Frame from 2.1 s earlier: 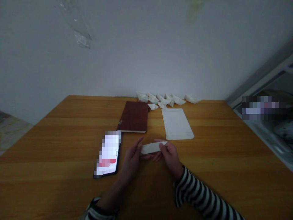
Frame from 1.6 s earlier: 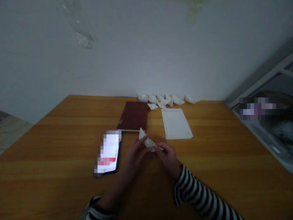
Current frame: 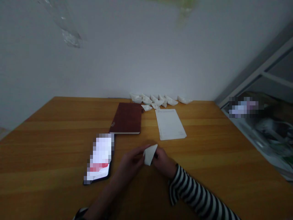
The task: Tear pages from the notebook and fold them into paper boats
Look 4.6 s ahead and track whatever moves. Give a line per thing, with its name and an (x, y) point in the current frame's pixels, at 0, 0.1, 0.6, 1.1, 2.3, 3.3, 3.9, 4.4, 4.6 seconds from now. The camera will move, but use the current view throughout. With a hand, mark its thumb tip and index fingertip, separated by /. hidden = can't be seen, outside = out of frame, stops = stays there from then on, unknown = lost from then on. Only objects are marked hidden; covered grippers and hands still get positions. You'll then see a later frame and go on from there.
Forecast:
white paper boat: (150, 154) (149, 156) (149, 153) (148, 155) (186, 97) (182, 95) (140, 156) (152, 144) (183, 105)
left hand: (146, 157)/(150, 147) (144, 157)/(150, 147) (145, 155)/(150, 148) (143, 156)/(148, 148) (141, 151)/(141, 142) (142, 151)/(143, 142) (136, 146)/(144, 142) (141, 150)/(143, 142) (142, 150)/(143, 142)
right hand: (146, 157)/(141, 155) (145, 158)/(141, 155) (148, 153)/(143, 154) (146, 154)/(143, 156) (184, 98)/(185, 95) (183, 99)/(183, 101) (138, 158)/(138, 151) (154, 145)/(153, 146) (184, 106)/(183, 105)

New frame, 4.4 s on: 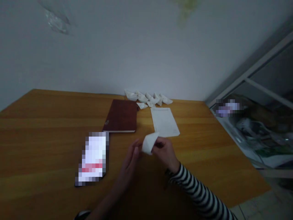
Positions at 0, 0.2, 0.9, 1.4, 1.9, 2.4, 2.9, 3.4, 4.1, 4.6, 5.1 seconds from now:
white paper boat: (149, 142) (179, 104) (172, 97) (174, 100) stops
loose white notebook page: (165, 122) (165, 122) (165, 122) (164, 121) (164, 121) (164, 127) (146, 151) (144, 153) (151, 141) (146, 144) (147, 145)
left hand: (138, 148)/(139, 140) (139, 148)/(139, 140) (139, 148)/(140, 144) (141, 150)/(141, 144) (143, 152)/(143, 146) (139, 149)/(129, 135) (137, 145)/(126, 133) (135, 146)/(134, 138) (140, 147)/(139, 142) (135, 143)/(137, 142) (132, 142)/(137, 149)
right hand: (151, 142)/(149, 144) (179, 105)/(178, 104) (173, 98)/(172, 97) (167, 128)/(174, 118) (168, 129)/(175, 118) (176, 133)/(179, 125) (160, 149)/(159, 148) (158, 156)/(152, 149) (156, 149)/(153, 146) (153, 148)/(150, 149) (153, 148)/(150, 154)

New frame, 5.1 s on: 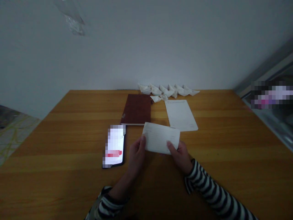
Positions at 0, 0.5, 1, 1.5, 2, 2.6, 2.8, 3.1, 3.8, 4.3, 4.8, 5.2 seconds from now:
loose white notebook page: (161, 138) (162, 139) (161, 137) (161, 138) (161, 139) (157, 145) (157, 145) (156, 143) (158, 145) (159, 147) (161, 146) (162, 145)
left hand: (146, 135)/(151, 142) (148, 137)/(152, 145) (148, 137)/(151, 143) (149, 137)/(153, 141) (148, 137)/(150, 138) (144, 135)/(146, 134) (144, 134)/(145, 133) (143, 134)/(144, 132) (145, 135)/(147, 133) (144, 136)/(145, 138) (150, 138)/(152, 139) (150, 138)/(152, 141)
right hand: (168, 142)/(164, 147) (169, 141)/(165, 146) (172, 136)/(173, 137) (174, 135)/(171, 131) (171, 137)/(167, 133) (171, 138)/(164, 133) (170, 138)/(164, 134) (169, 139)/(171, 125) (172, 136)/(169, 129) (170, 136)/(168, 133) (172, 136)/(170, 132) (173, 136)/(172, 131)

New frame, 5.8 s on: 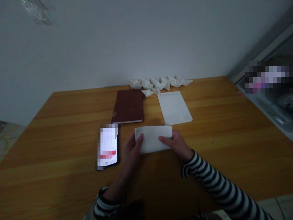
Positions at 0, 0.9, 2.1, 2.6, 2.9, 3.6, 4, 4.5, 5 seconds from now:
loose white notebook page: (153, 139) (154, 137) (153, 136) (158, 132) (156, 128) (151, 125) (155, 128) (152, 142) (155, 149)
right hand: (159, 138)/(157, 135) (162, 134)/(159, 132) (162, 136)/(159, 132) (165, 131)/(163, 129) (166, 130)/(164, 127) (171, 125)/(171, 121) (157, 135)/(155, 134) (154, 142)/(152, 135) (161, 133)/(158, 129)

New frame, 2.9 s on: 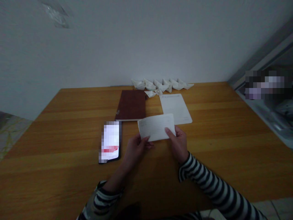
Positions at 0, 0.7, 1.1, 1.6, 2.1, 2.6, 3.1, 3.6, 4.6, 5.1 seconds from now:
loose white notebook page: (157, 127) (152, 124) (156, 127) (153, 139) (155, 147) (156, 153) (156, 155) (156, 155) (164, 136) (163, 136)
left hand: (151, 136)/(150, 137) (152, 136)/(150, 138) (155, 139)/(154, 143) (144, 132)/(144, 127) (149, 136)/(152, 129) (152, 138)/(155, 131) (153, 139)/(155, 131) (154, 138)/(155, 130) (149, 136)/(144, 134) (149, 134)/(142, 139)
right hand: (167, 129)/(165, 126) (172, 124)/(171, 121) (158, 133)/(155, 133) (155, 140)/(153, 133) (161, 131)/(159, 128) (159, 133)/(158, 134) (157, 135)/(157, 135) (158, 135)/(156, 130) (178, 122)/(178, 119) (178, 123)/(177, 120)

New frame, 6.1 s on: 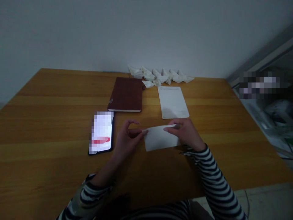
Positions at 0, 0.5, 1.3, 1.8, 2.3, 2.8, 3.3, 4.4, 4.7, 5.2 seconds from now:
loose white notebook page: (161, 137) (158, 134) (155, 132) (154, 140) (151, 149) (148, 148) (148, 148) (147, 149) stops
left hand: (148, 132)/(138, 125) (142, 128)/(133, 121) (141, 128)/(139, 120) (148, 135)/(148, 123) (148, 132)/(153, 134) (148, 130)/(149, 127) (149, 132)/(150, 127) (147, 133)/(151, 128) (147, 133)/(150, 129) (148, 131)/(148, 130)
right hand: (163, 128)/(166, 130) (168, 121)/(168, 123) (167, 121)/(165, 114) (162, 124)/(161, 124) (156, 133)/(157, 133) (154, 130)/(156, 136) (154, 128)/(157, 135) (153, 130)/(155, 135) stops

